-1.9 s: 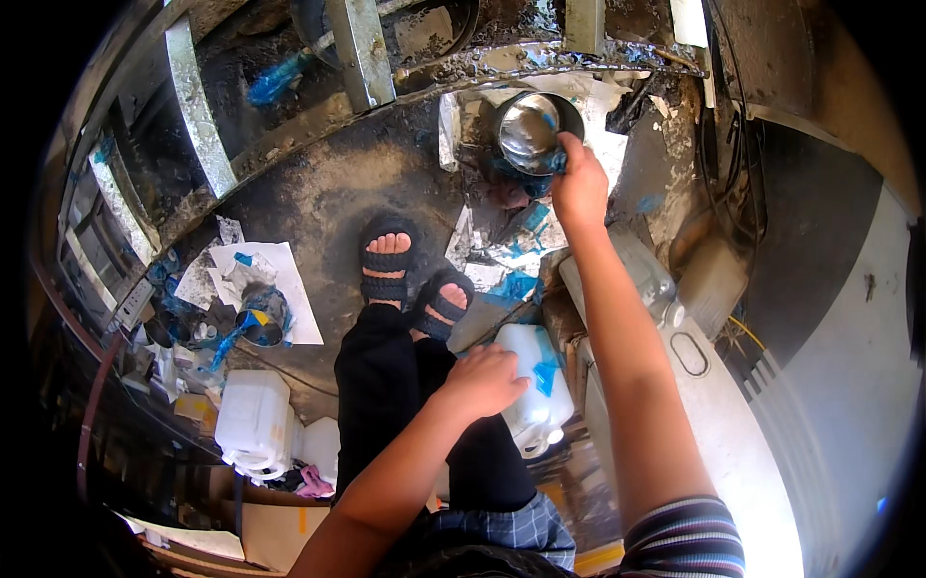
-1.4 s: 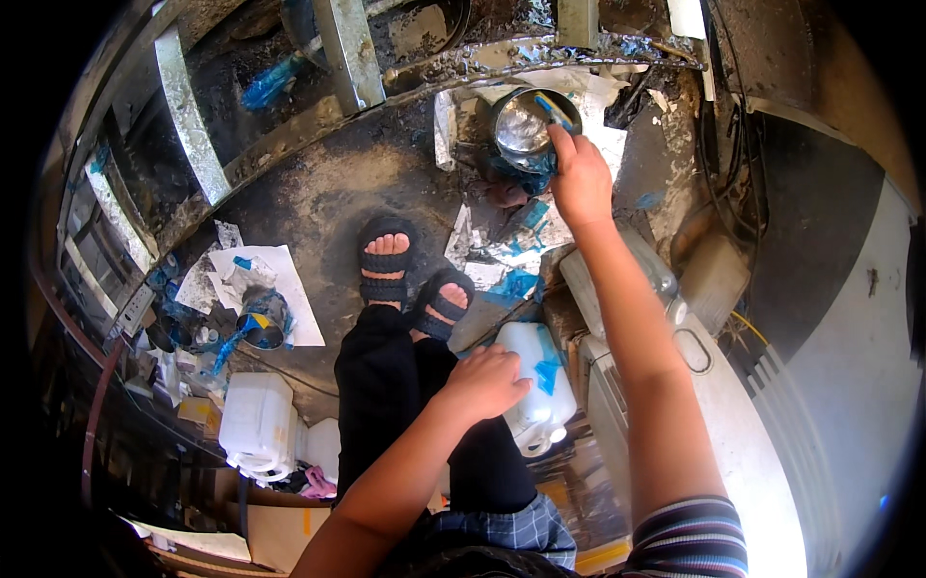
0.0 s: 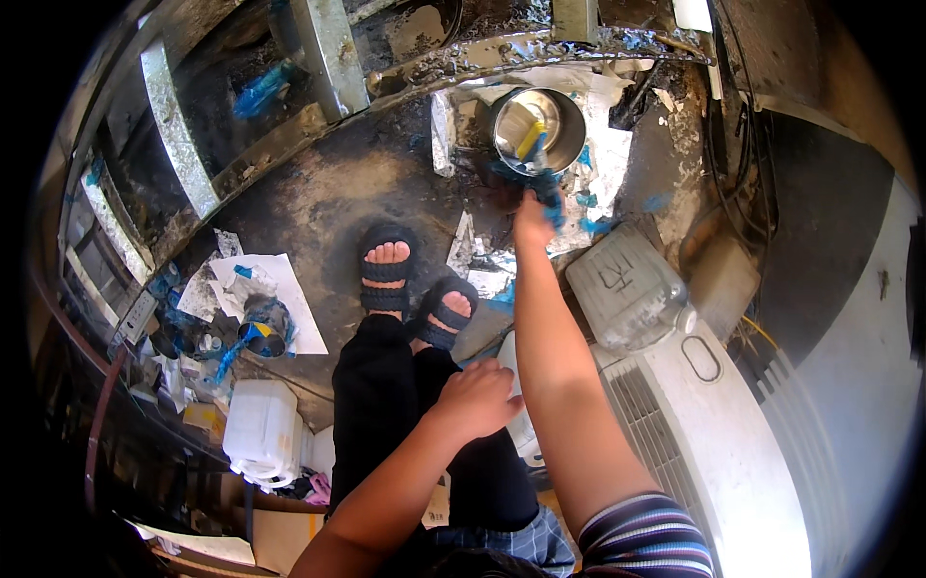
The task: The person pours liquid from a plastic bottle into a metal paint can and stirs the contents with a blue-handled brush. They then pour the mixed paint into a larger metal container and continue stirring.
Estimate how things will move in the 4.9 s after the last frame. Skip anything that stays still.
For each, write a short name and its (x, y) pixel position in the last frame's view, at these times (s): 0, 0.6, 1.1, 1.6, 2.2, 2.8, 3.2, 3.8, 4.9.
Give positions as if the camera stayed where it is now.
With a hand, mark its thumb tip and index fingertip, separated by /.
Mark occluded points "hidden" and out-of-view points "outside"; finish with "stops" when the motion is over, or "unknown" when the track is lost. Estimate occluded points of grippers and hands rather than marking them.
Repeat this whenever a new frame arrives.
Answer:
metal can with blue-wrapped handle and stuck-on paper and rag: (537, 133) (524, 116) (529, 121) (447, 225) (286, 429) (269, 461) (275, 437) (273, 411) (258, 414)
brush with yellow band and blue-wrapped handle: (535, 147) (529, 150) (537, 149) (480, 233) (321, 405) (254, 470) (261, 436) (259, 398) (243, 389)
left hand: (517, 402)/(500, 394) (486, 410)/(468, 408) (472, 455)/(458, 450) (450, 456)/(436, 444) (351, 488)/(308, 477) (250, 464)/(247, 456) (251, 425)/(252, 419) (251, 386)/(253, 382) (246, 383)/(244, 376)
right hand: (526, 188)/(538, 187) (520, 185)/(536, 192) (532, 190)/(548, 193) (519, 285)/(525, 268) (373, 431)/(356, 415) (319, 447)/(322, 438) (324, 423)/(330, 415) (318, 394)/(321, 390) (304, 393)/(308, 387)

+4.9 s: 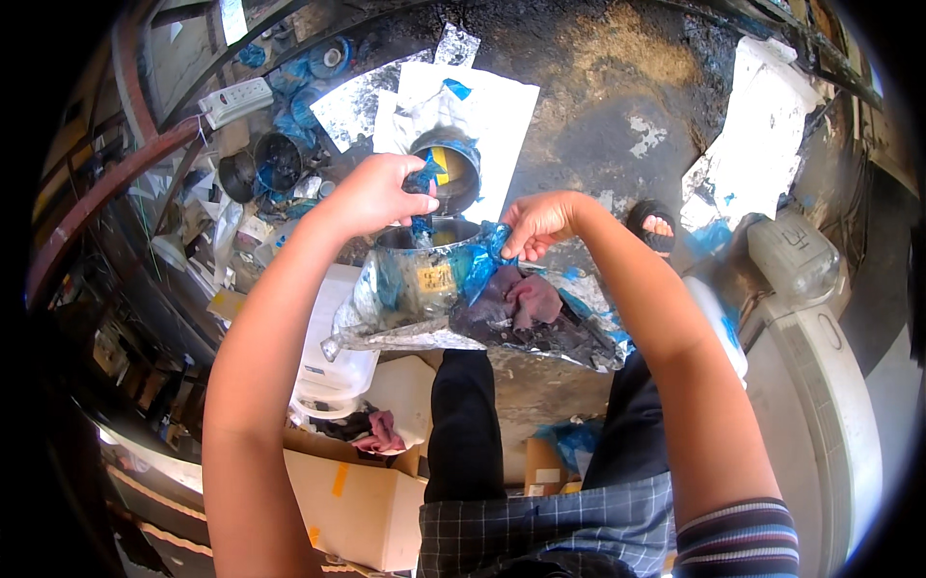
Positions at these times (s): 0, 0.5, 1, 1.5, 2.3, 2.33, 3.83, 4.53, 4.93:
brush with yellow band and blue-wrapped handle: (421, 217) (410, 190) (412, 212) (409, 213) (417, 231) (420, 227) (420, 214) (432, 219) (416, 184)
left hand: (432, 208)/(428, 199) (398, 153)/(395, 148) (402, 171)/(400, 164) (408, 191)/(406, 187) (409, 195)/(406, 189) (409, 189)/(406, 183) (414, 179)/(412, 172) (428, 188)/(425, 182) (402, 145)/(402, 139)

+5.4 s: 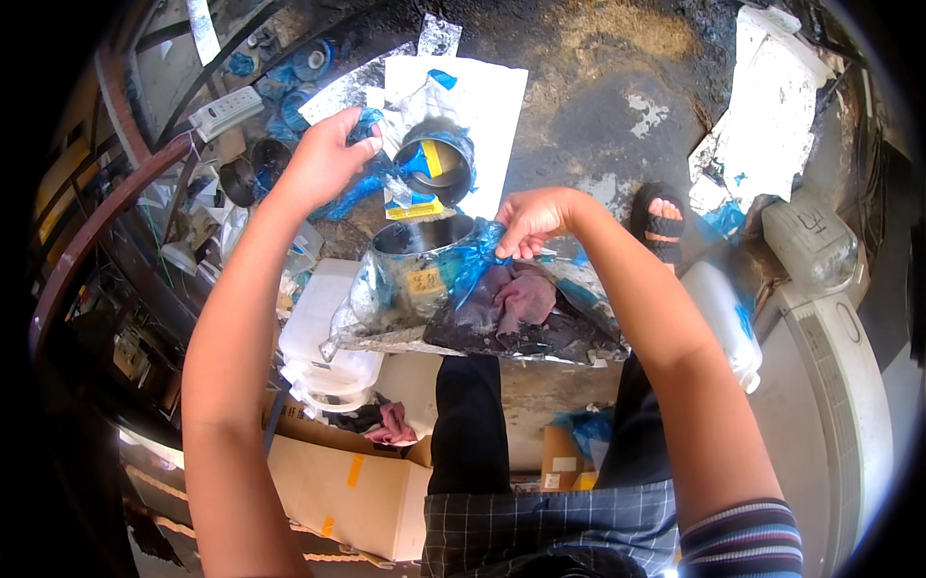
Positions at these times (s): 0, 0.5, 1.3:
metal can with blue-wrapped handle and stuck-on paper and rag: (424, 263) (503, 165) (792, 77)
brush with yellow band and blue-wrapped handle: (395, 182) (471, 155) (793, 48)
left hand: (379, 146)/(379, 141) (374, 195)/(433, 117) (441, 419)/(433, 396)
right hand: (499, 259)/(503, 254) (581, 213)/(597, 206) (749, 165)/(775, 162)

